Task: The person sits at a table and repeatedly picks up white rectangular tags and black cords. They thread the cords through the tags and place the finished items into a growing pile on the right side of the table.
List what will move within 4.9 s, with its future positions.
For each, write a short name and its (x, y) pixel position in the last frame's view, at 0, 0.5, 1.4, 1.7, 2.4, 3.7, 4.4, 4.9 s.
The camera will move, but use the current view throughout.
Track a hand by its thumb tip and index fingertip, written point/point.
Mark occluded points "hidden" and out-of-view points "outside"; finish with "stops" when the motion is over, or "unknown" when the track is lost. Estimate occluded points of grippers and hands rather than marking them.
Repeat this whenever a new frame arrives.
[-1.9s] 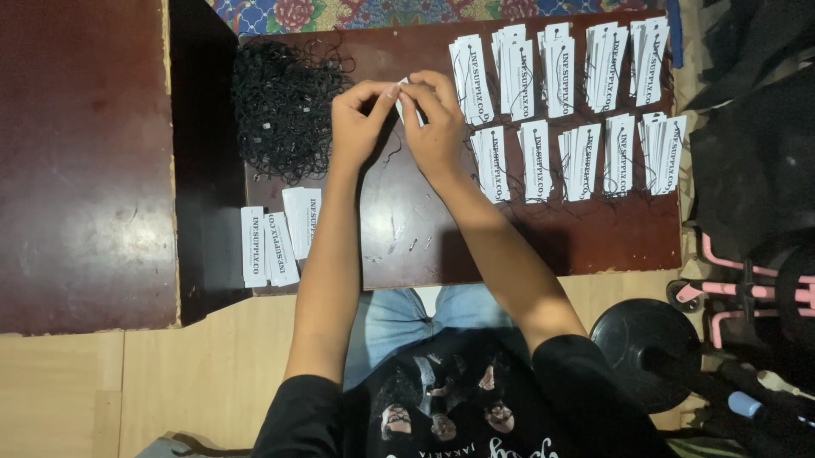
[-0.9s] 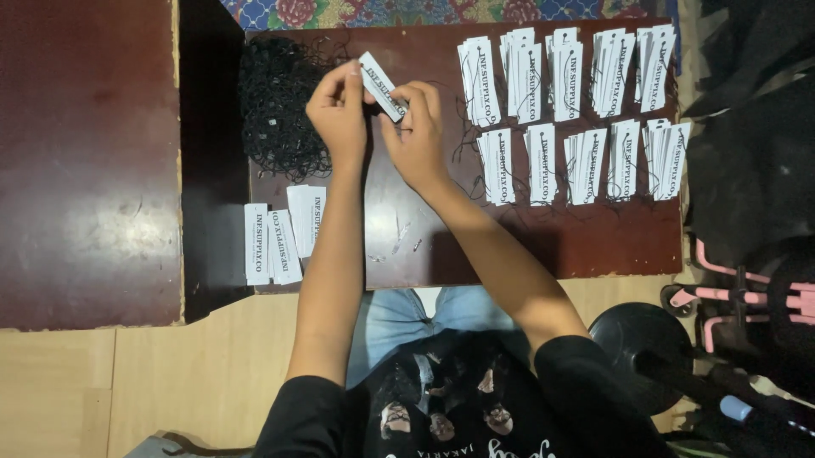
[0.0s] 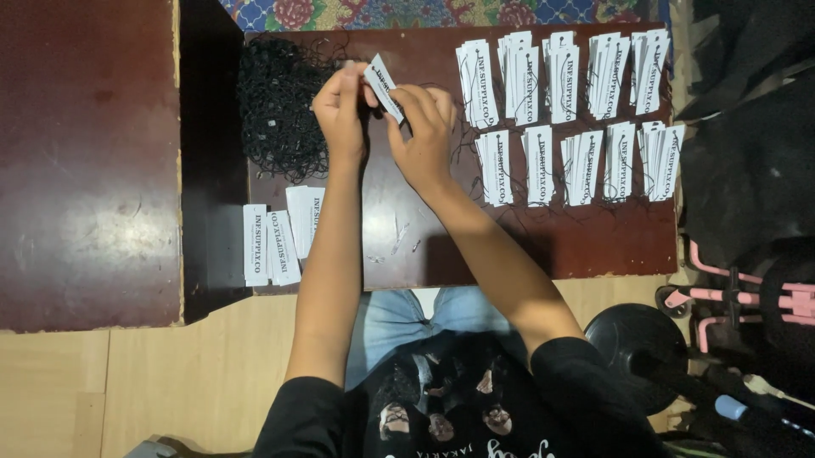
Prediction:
white printed tag: (385, 88) (494, 128) (618, 159) stops
thin black cord: (367, 71) hidden hidden hidden (359, 95) (363, 97) (377, 97) (368, 88)
left hand: (349, 70)/(374, 73) (358, 67)/(400, 82) (388, 73)/(406, 86) (375, 70)/(397, 84) (311, 67)/(349, 86) (338, 75)/(367, 104) (346, 70)/(361, 60) (297, 71)/(309, 63)
right hand: (392, 113)/(389, 96) (481, 131)/(494, 116) (613, 184)/(627, 171) (598, 167)/(605, 165) (368, 105)/(367, 90) (369, 110)/(367, 109) (402, 87)/(386, 82) (416, 90)/(406, 96)

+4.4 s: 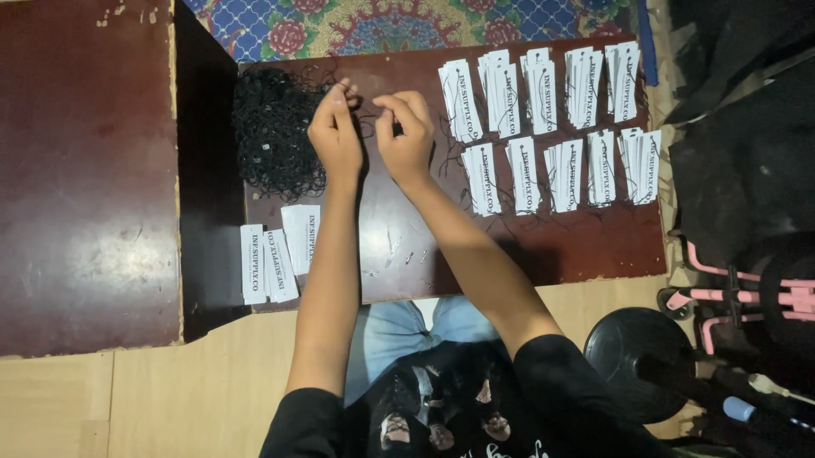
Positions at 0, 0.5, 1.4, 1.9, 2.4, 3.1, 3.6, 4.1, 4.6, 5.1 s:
white printed tag: (304, 238) (304, 238) (304, 238) (304, 238) (304, 238) (300, 238) (389, 114) (388, 119) (384, 125) (382, 130)
thin black cord: (368, 117) (359, 109) (373, 103) (361, 116) (393, 105) (391, 109) (372, 94) (370, 98) (373, 98) (380, 103)
left hand: (337, 93)/(351, 84) (291, 97)/(302, 88) (364, 96)/(392, 102) (309, 92)/(317, 95) (369, 109)/(343, 132) (378, 104)/(384, 111) (370, 100)/(379, 100) (370, 100)/(383, 96) (372, 104)/(384, 95) (368, 99)/(374, 107)
right hand: (391, 107)/(376, 103) (405, 109)/(395, 115) (388, 101)/(381, 98) (392, 130)/(394, 138) (337, 146)/(336, 132) (311, 212)/(312, 207) (389, 93)/(402, 63) (387, 97)/(382, 83) (385, 98)/(379, 94) (390, 105)/(387, 114)

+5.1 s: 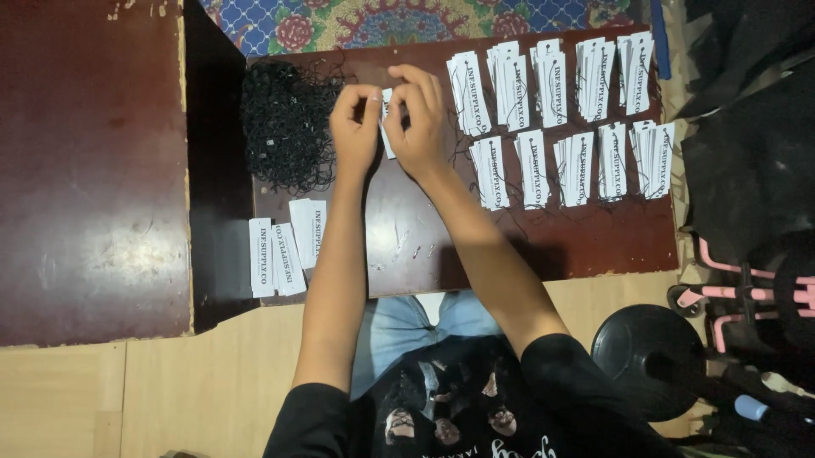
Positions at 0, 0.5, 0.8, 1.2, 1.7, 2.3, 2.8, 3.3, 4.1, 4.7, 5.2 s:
white printed tag: (388, 123) (345, 105) (351, 103) (403, 96) (625, 167) (610, 160) stops
thin black cord: (386, 97) (315, 82) (322, 80) (383, 71) hidden hidden hidden hidden hidden hidden hidden
thin black cord: hidden hidden hidden hidden hidden hidden (354, 110) (370, 95) (374, 86) (392, 84) (406, 86)
left hand: (374, 93)/(380, 100) (314, 88)/(319, 86) (320, 86)/(323, 85) (321, 87)/(336, 83) (342, 83)/(352, 80) (304, 90)/(329, 86) (293, 88)/(331, 91) (362, 79)/(372, 91) (297, 84)/(313, 103) (384, 94)/(368, 57) (400, 105)/(403, 83)
right hand: (396, 98)/(393, 107) (363, 132)/(367, 122) (358, 124)/(364, 106) (412, 123)/(418, 111) (626, 182)/(637, 180) (562, 154)/(573, 152) (367, 121)/(362, 106) (379, 102)/(378, 104) (431, 79)/(433, 75) (402, 85)/(402, 85) (409, 84)/(409, 81)

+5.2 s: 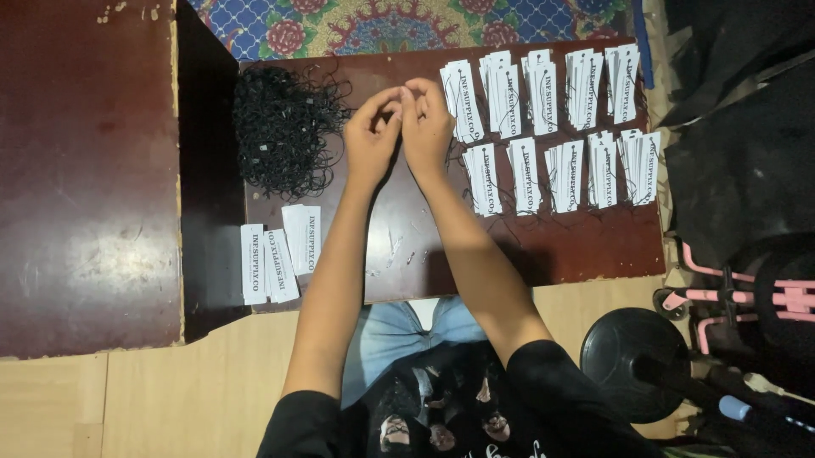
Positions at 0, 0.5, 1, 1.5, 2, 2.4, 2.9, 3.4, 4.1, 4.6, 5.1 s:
white printed tag: (303, 239) (303, 239) (299, 239) (351, 147) (401, 120) (385, 118) (393, 110) (388, 111) (405, 100) (397, 99) (391, 107)
thin black cord: (402, 94) (404, 105) (398, 107) (385, 103) (373, 99) (373, 99) (379, 98) (369, 99) (390, 99) (367, 94) (375, 95)
left hand: (396, 113)/(399, 91) (391, 108)/(396, 100) (383, 105)/(389, 96) (369, 93)/(368, 84) (363, 94)/(373, 100) (376, 99)/(382, 102) (373, 95)/(378, 98) (372, 100)/(373, 88) (383, 104)/(382, 95) (357, 94)/(364, 117) (367, 96)/(377, 103)
right hand: (405, 92)/(406, 89) (291, 223)/(294, 194) (308, 225)/(299, 196) (351, 124)/(357, 85) (402, 94)/(397, 74) (388, 99)/(384, 93) (399, 93)/(392, 88) (373, 107)/(379, 90) (404, 92)/(401, 88) (396, 97)/(392, 93) (384, 101)/(380, 94)

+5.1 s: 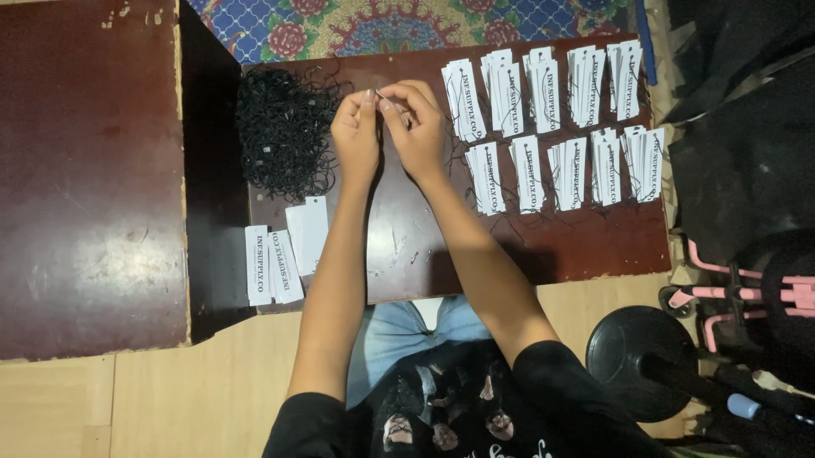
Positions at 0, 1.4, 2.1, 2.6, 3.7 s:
left hand: (368, 96)/(379, 103) (383, 104)/(387, 101) (375, 99)/(382, 97) (375, 99)/(381, 96) (364, 98)/(370, 97)
right hand: (386, 101)/(381, 94) (389, 100)/(384, 93) (394, 95)/(386, 87) (384, 100)/(380, 92) (408, 100)/(400, 102)

